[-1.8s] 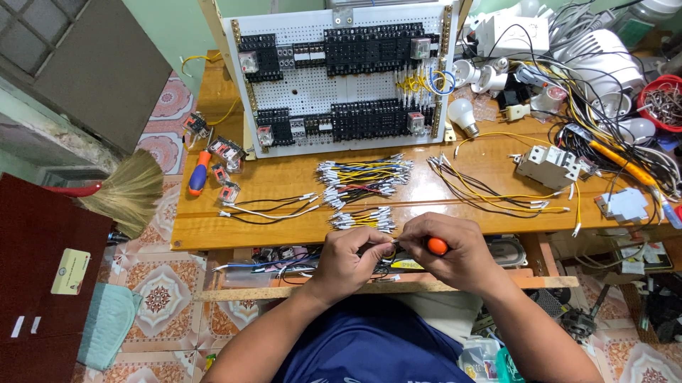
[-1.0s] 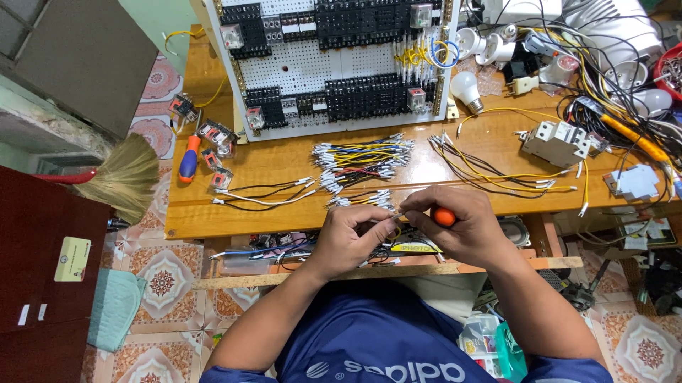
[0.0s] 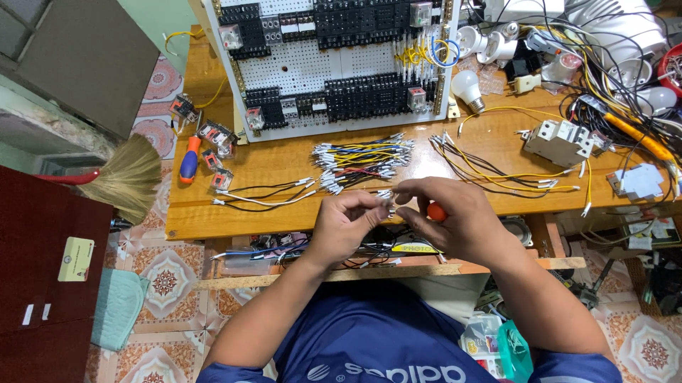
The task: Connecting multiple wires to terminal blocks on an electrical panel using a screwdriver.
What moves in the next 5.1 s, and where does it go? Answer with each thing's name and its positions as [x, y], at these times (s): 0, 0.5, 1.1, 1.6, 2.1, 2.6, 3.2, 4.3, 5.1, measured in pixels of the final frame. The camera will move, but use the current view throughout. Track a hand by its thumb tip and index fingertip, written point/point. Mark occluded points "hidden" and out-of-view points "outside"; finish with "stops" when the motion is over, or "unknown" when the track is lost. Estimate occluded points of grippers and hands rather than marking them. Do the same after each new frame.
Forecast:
orange and blue screwdriver: [437, 213] [438, 209] [442, 212] [438, 222] [497, 139] [532, 119] [527, 129] [530, 128] [541, 125]
short yellow jumper wire: [391, 204] [393, 202] [402, 223] [397, 210] [395, 118] [396, 55] [402, 53] stops
left hand: [391, 210]/[391, 204] [387, 205]/[385, 199] [396, 217]/[397, 208] [396, 218]/[395, 211] [386, 126]/[385, 117] [387, 60]/[386, 53] [392, 50]/[392, 44] [393, 61]/[396, 58] [391, 53]/[395, 68]
right hand: [404, 205]/[394, 191] [397, 201]/[393, 193] [400, 205]/[398, 200] [401, 214]/[402, 215] [452, 132]/[453, 123] [498, 100]/[496, 99] [494, 107]/[494, 108] [497, 104]/[497, 105] [506, 114]/[509, 105]

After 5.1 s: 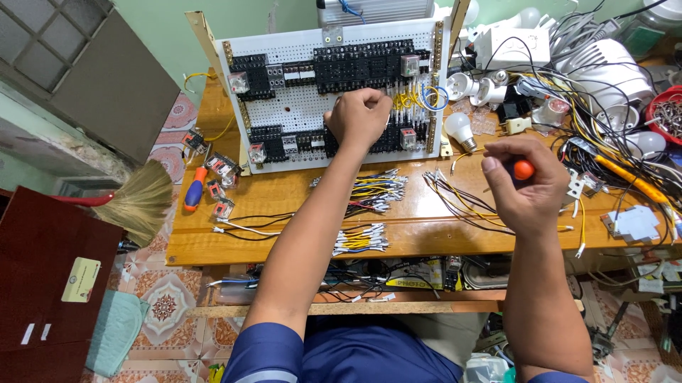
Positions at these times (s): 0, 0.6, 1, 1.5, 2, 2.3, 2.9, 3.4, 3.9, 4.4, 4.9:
orange and blue screwdriver: [522, 170] [453, 138] [416, 93] [397, 92] [399, 83] [398, 85] [393, 85] [398, 86] stops
right hand: [489, 158]/[491, 150] [439, 142]/[463, 129] [410, 98]/[427, 95] [383, 100]/[401, 90] [410, 87]/[401, 70] [403, 90]/[401, 72] [404, 91]/[390, 74] [392, 96]/[402, 73] [391, 99]/[404, 76] [391, 98]/[405, 77] [392, 101]/[404, 70]

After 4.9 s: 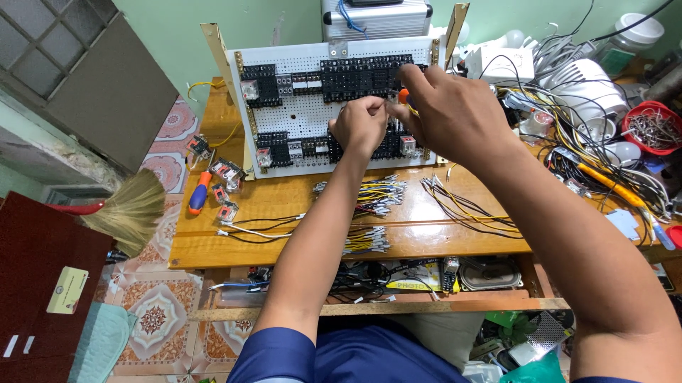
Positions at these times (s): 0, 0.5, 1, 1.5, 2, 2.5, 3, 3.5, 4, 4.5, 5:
orange and blue screwdriver: [405, 96] [401, 96] [401, 97] [403, 99] [440, 103] [399, 129] [409, 124] [400, 134] [400, 132] [398, 134] [405, 134]
left hand: [387, 102]/[390, 109] [389, 101]/[389, 110] [386, 103]/[389, 109] [390, 120]/[388, 116] [395, 119]/[388, 114] [392, 119]/[387, 109] [388, 122]/[388, 111] [393, 121]/[386, 111] [393, 125]/[387, 113] stops
right hand: [397, 108]/[408, 80] [411, 108]/[405, 87] [401, 94]/[412, 87] [400, 102]/[414, 92] [423, 110]/[440, 105] [393, 140]/[404, 134] stops

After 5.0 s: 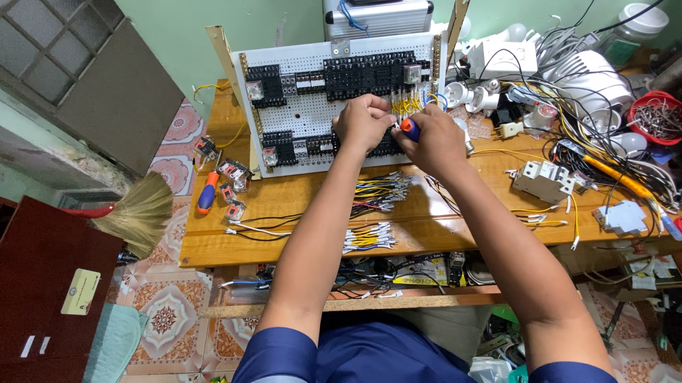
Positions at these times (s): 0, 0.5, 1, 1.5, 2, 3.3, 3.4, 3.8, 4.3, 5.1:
orange and blue screwdriver: [410, 129] [465, 145] [460, 155] [437, 164] [431, 159] [411, 139] [411, 139] [411, 139] [406, 138] [405, 137]
right hand: [403, 135]/[410, 131] [438, 149]/[450, 142] [434, 172]/[448, 150] [419, 172]/[429, 160] [415, 169]/[423, 158] [408, 144]/[404, 142] [408, 145]/[403, 143] [405, 148]/[400, 146] [397, 155]/[392, 144] [401, 149]/[397, 139]

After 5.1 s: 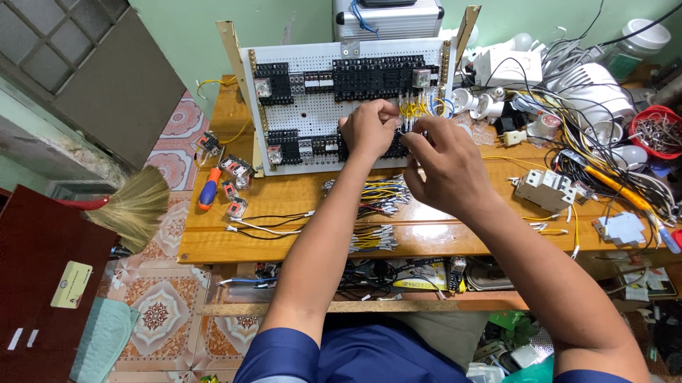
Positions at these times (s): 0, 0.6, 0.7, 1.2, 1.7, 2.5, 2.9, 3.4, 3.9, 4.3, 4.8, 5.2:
orange and blue screwdriver: [413, 140] [412, 141] [414, 140] [414, 139] [437, 141] [435, 144] [435, 144] [430, 139] [426, 143] [420, 144] stops
right hand: [409, 153]/[405, 142] [407, 152]/[403, 146] [411, 151]/[403, 145] [418, 149]/[407, 141] [446, 145]/[442, 141] [442, 146]/[443, 146] [444, 145]/[445, 147] [438, 142]/[439, 146] [434, 149]/[430, 152] [423, 149]/[422, 150] [420, 157]/[418, 138] [413, 153]/[419, 135]

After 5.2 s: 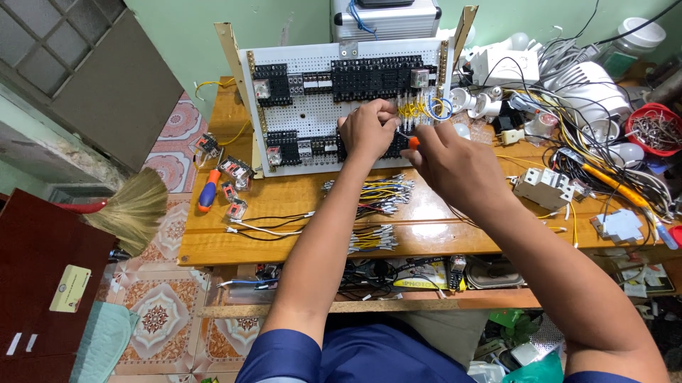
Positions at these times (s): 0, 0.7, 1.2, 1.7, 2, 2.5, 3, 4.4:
orange and blue screwdriver: [415, 144] [418, 145] [411, 144] [407, 145] [405, 142] [424, 297] [416, 319] [529, 156]
right hand: [413, 152]/[419, 134] [413, 154]/[419, 132] [410, 163]/[403, 147] [411, 158]/[416, 152] [406, 155]/[413, 149] [415, 302]/[425, 295] [405, 320]/[408, 314] [509, 137]/[510, 136]

